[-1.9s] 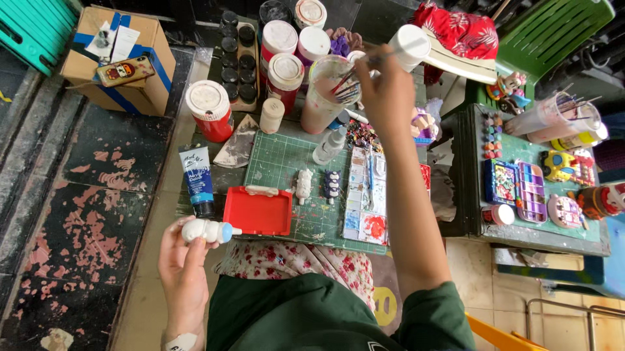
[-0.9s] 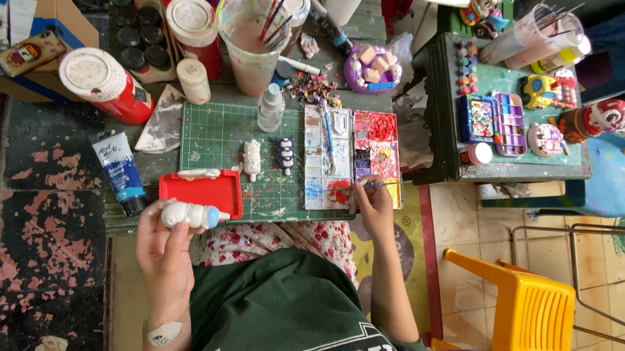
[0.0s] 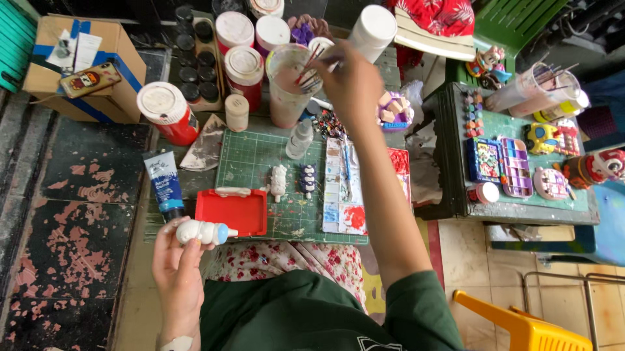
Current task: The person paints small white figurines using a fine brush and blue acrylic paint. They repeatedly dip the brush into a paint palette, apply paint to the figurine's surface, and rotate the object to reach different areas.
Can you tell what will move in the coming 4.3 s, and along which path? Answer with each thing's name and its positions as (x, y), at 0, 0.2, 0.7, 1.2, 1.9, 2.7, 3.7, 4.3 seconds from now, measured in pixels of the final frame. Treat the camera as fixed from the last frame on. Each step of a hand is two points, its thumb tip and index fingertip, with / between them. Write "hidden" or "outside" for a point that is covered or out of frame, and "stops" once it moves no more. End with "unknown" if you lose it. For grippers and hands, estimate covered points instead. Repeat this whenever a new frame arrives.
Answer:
white figurine with blue end: (204, 232) (198, 235) (207, 233) (226, 232) (236, 233) (273, 241) (291, 261) (292, 261)
fine blue-handled paintbrush: (317, 60) (304, 65) (429, 162) (373, 229) (367, 226) (405, 253) (390, 273) (388, 286)
left hand: (194, 240)/(185, 219) (189, 243)/(180, 222) (200, 238)/(191, 218) (219, 237)/(210, 216) (228, 239)/(220, 218) (265, 248)/(260, 226) (287, 259)/(280, 247) (288, 259)/(281, 248)
right hand: (313, 62)/(328, 54) (288, 75)/(307, 69) (410, 156)/(407, 159) (366, 228)/(365, 225) (350, 223)/(354, 219) (390, 245)/(389, 245) (372, 266)/(362, 268) (370, 277)/(361, 275)

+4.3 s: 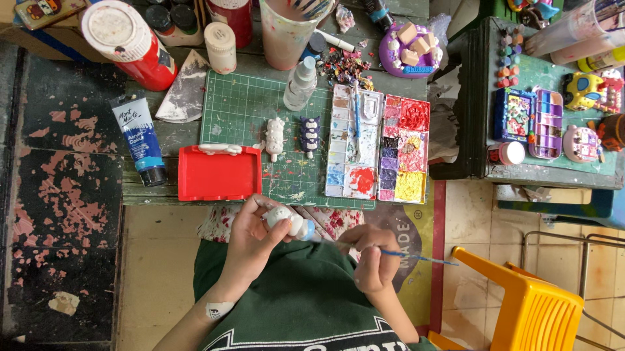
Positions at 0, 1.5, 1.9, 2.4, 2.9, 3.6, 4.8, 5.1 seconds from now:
white figurine with blue end: (290, 223) (297, 216) (296, 217) (296, 218) (296, 218) (268, 197) (284, 207) (280, 210)
fine blue-handled paintbrush: (391, 253) (379, 256) (377, 255) (374, 256) (373, 257) (403, 231) (382, 232) (378, 234)
left hand: (286, 221)/(278, 209) (293, 233)/(284, 210) (294, 232)/(284, 212) (295, 233)/(285, 214) (295, 232)/(285, 212) (264, 212)/(251, 194) (280, 222)/(272, 202) (277, 224)/(270, 202)
right hand: (372, 243)/(362, 240) (361, 238)/(359, 232) (355, 234)/(354, 230) (352, 235)/(353, 232) (351, 236)/(350, 234) (383, 212)/(373, 209) (358, 219)/(357, 215) (351, 217)/(349, 211)

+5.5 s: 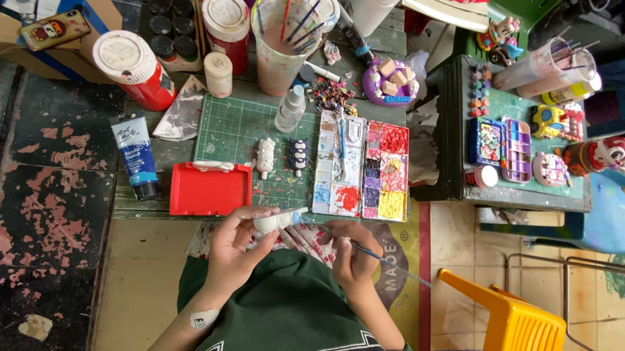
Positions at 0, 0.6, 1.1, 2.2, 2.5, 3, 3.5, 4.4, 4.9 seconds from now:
white figurine with blue end: (278, 220) (276, 224) (281, 223) (279, 223) (278, 228) (285, 237) (287, 239) stops
fine blue-handled paintbrush: (369, 253) (367, 256) (368, 259) (382, 252) (383, 249) (383, 248) (384, 257) (384, 259) (384, 253)
left hand: (273, 235)/(266, 215) (271, 240)/(265, 220) (275, 239)/(273, 222) (270, 238)/(265, 215) (274, 238)/(267, 213) (284, 246)/(276, 219) (289, 249)/(280, 222) (291, 252)/(282, 224) (292, 254)/(282, 225)
right hand: (343, 234)/(338, 231) (341, 237)/(337, 235) (340, 237)/(336, 234) (366, 241)/(356, 232) (356, 237)/(356, 234) (348, 246)/(349, 246) (344, 249)/(346, 248) (336, 244)/(342, 243) (339, 239)/(345, 239)

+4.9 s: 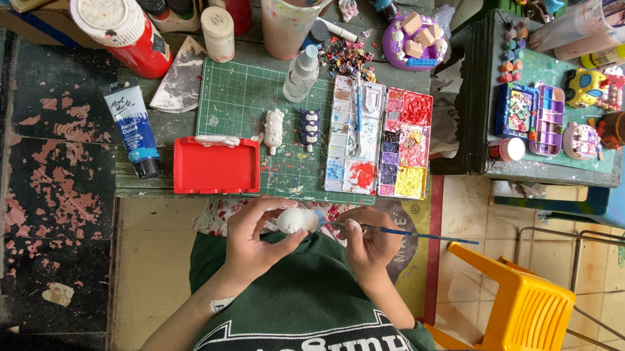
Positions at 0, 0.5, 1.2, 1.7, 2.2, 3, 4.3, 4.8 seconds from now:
fine blue-handled paintbrush: (398, 232) (399, 231) (397, 230) (396, 224) (404, 215) (407, 240) (404, 226) (406, 221)
left hand: (302, 233)/(292, 203) (302, 233)/(293, 206) (301, 236)/(298, 211) (301, 237)/(300, 217) (292, 231)/(291, 206) (302, 237)/(299, 213) stops
right hand: (352, 217)/(357, 217) (353, 216)/(357, 216) (351, 214)/(356, 215) (352, 209)/(355, 210) (373, 213)/(370, 215) (360, 222)/(361, 221) (358, 217)/(361, 218) (363, 213)/(365, 213)

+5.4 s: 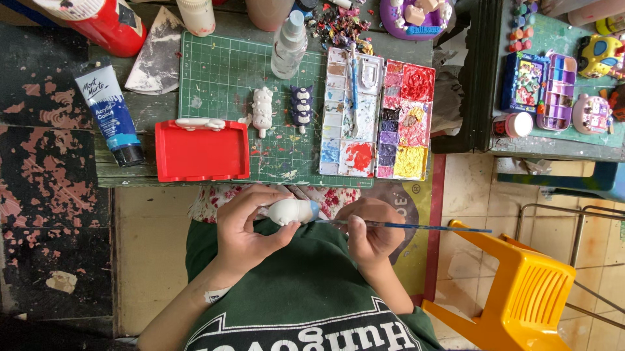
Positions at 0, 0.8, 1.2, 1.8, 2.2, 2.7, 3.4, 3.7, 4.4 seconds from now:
fine blue-handled paintbrush: (402, 225) (398, 229) (398, 231) (399, 223) (435, 215) (386, 246) (377, 250) stops
left hand: (298, 222)/(285, 198) (299, 221)/(285, 198) (299, 222)/(285, 199) (299, 222)/(286, 198) (292, 216)/(279, 190) (289, 211)/(270, 190) stops
right hand: (356, 213)/(357, 211) (341, 212)/(349, 213) (341, 213)/(349, 212) (348, 204)/(354, 206) (399, 200)/(398, 196) (353, 227)/(351, 231) (344, 226)/(349, 223) stops

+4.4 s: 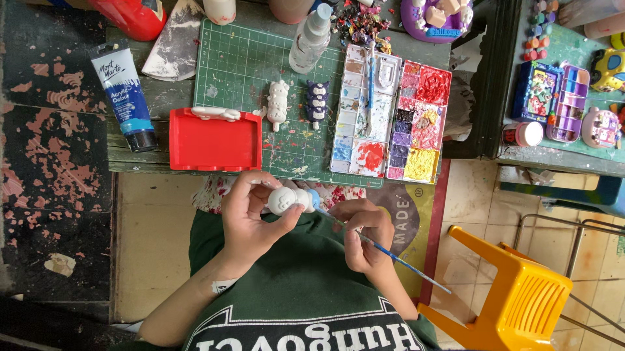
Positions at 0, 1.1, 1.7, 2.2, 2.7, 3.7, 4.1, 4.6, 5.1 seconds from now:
white figurine with blue end: (293, 201) (289, 198) (289, 202) (247, 173) (251, 178) (252, 168) (259, 170) (283, 186) (287, 190)
fine blue-handled paintbrush: (384, 250) (390, 241) (410, 239) outside outside (375, 170) (376, 170) (408, 216) (376, 239)
left hand: (299, 208)/(277, 187) (295, 205)/(272, 188) (289, 203)/(276, 189) (237, 178)/(233, 161) (237, 184)/(240, 161) (240, 181)/(239, 155) (251, 185)/(246, 160) (270, 196)/(271, 177) (276, 199)/(277, 183)
right hand: (350, 224)/(352, 222) (353, 221)/(355, 219) (381, 208)/(382, 205) outside outside (366, 164)/(370, 162) (371, 165)/(370, 163) (380, 203)/(384, 201) (359, 224)/(356, 220)

